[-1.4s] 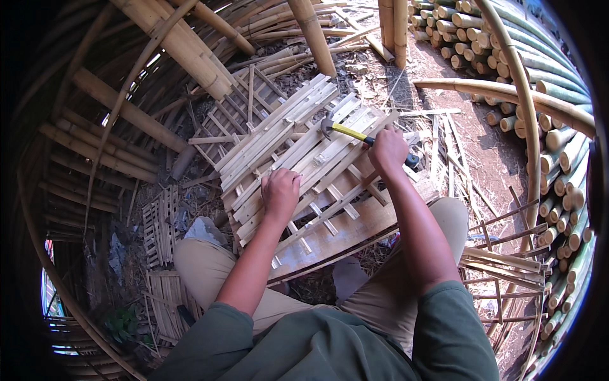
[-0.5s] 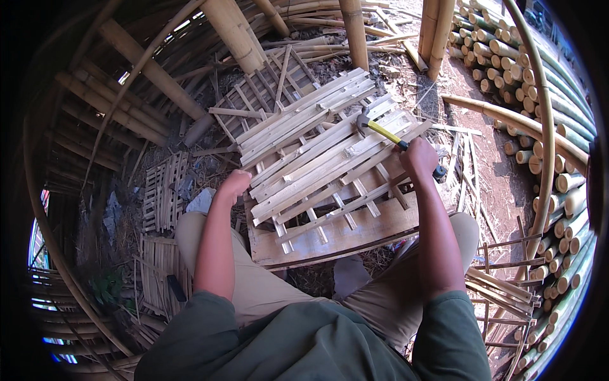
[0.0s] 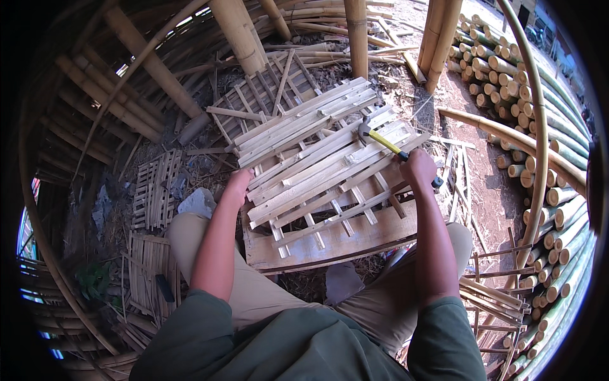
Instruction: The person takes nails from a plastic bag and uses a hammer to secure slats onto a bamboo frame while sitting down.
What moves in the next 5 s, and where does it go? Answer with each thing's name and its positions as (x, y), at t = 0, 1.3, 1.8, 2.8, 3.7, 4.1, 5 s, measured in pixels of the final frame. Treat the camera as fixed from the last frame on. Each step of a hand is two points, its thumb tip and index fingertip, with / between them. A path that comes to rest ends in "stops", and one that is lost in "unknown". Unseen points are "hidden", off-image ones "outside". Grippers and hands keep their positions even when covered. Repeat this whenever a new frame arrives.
claw hammer with yellow and black handle: (391, 147) (384, 151) (380, 152) (375, 142) (416, 127) (401, 133) (409, 133)
bamboo lattice frame with pale slats: (324, 164) (323, 160) (322, 161) (350, 158) stops
left hand: (250, 171)/(254, 171) (251, 153)/(255, 155) (252, 153)/(255, 153) (370, 137)/(371, 140) (381, 145)/(380, 144) (381, 146)/(380, 144) (391, 151)/(389, 146)
right hand: (396, 157)/(411, 161) (394, 165)/(405, 163) (387, 162)/(402, 166) (382, 157)/(395, 162) (414, 149)/(425, 157) (396, 149)/(415, 154) (406, 147)/(417, 159)

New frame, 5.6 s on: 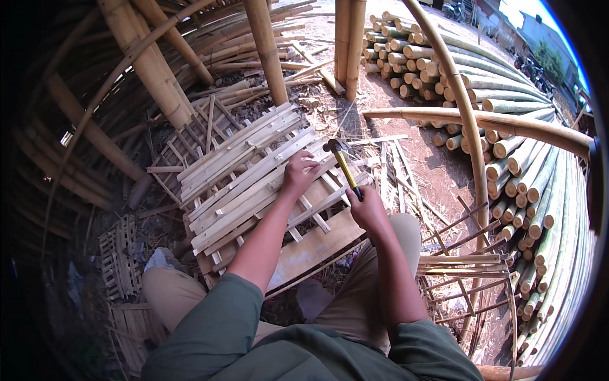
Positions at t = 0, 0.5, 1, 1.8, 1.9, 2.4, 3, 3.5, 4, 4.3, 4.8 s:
claw hammer with yellow and black handle: (348, 175) (344, 179) (341, 182) (340, 175) (340, 175) (340, 183) (340, 178) (336, 182) (340, 183) stops
left hand: (319, 166)/(317, 163) (318, 166)/(316, 163) (318, 168)/(316, 164) (318, 169)/(317, 166) (319, 168)/(318, 165) (320, 169)/(317, 166) (320, 169)/(316, 170) (305, 166)/(309, 162) (294, 169)/(305, 157) (288, 167)/(294, 155) (285, 172)/(277, 158)

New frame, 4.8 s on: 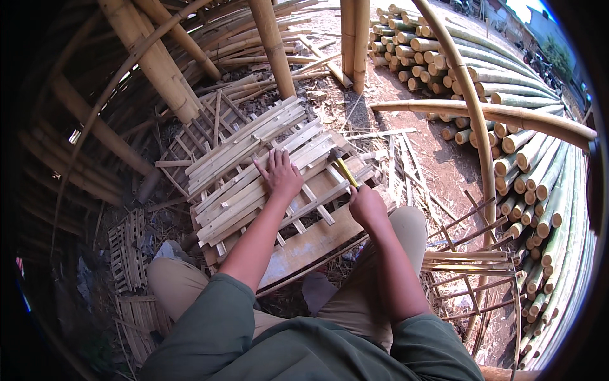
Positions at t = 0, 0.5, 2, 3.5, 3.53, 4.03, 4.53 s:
claw hammer with yellow and black handle: (349, 176) (353, 170) (353, 160) (331, 152) stops
right hand: (351, 189)/(359, 199) (357, 183)/(365, 196) (354, 171)/(362, 189) (331, 166)/(331, 163) stops

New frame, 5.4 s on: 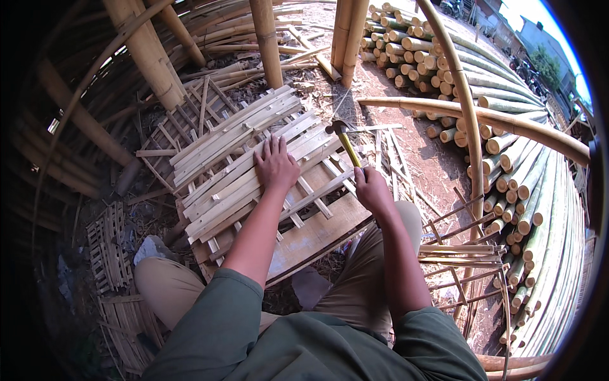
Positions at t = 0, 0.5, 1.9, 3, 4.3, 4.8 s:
claw hammer with yellow and black handle: (352, 155) (348, 163) (348, 153) (330, 141) stops
left hand: (288, 154)/(280, 136) (290, 154)/(281, 136) (291, 154)/(283, 137) (288, 155)/(284, 143) (318, 154)/(318, 151) (320, 155)/(321, 151)
right hand: (356, 168)/(358, 180) (354, 177)/(360, 186) (353, 161)/(364, 169) (327, 157)/(337, 153) stops

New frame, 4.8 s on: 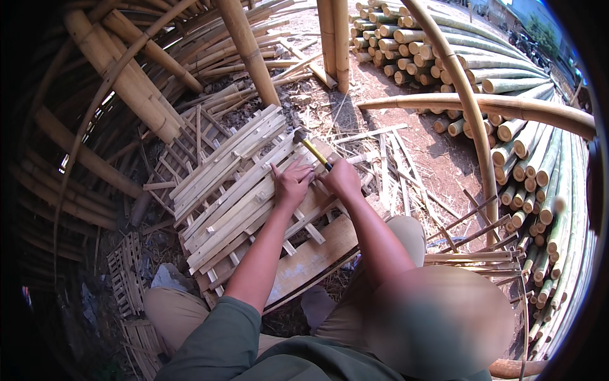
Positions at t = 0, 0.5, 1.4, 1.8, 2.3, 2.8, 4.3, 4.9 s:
claw hammer with yellow and black handle: (321, 158) (321, 158) (319, 158) (319, 157) (328, 156) (336, 175) (340, 129) (341, 172)
left hand: (313, 174)/(314, 169) (312, 174)/(315, 172) (298, 175)/(303, 167) (266, 186)/(256, 172) (272, 183)/(259, 169) stops
right hand: (318, 177)/(332, 171) (315, 177)/(336, 168) (314, 177)/(332, 172) (316, 174)/(330, 167) (333, 168)/(342, 175) (345, 187)/(361, 198) (343, 152)/(358, 166) (348, 182)/(365, 193)

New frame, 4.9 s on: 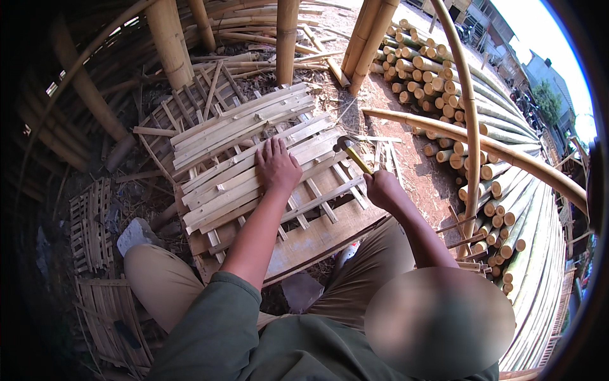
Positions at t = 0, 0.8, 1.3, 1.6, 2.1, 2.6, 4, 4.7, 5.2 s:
claw hammer with yellow and black handle: (360, 163) (362, 143) (333, 151) stops
left hand: (288, 155)/(278, 139) (287, 156)/(275, 140) (281, 158)/(272, 143) (309, 156)/(307, 146) (321, 158)/(321, 151) (325, 158)/(326, 154) (317, 160)/(320, 156) stops
right hand: (365, 173)/(375, 186) (357, 159)/(368, 173) (327, 165)/(338, 162) (324, 166)/(335, 158) (325, 165)/(336, 162) stops

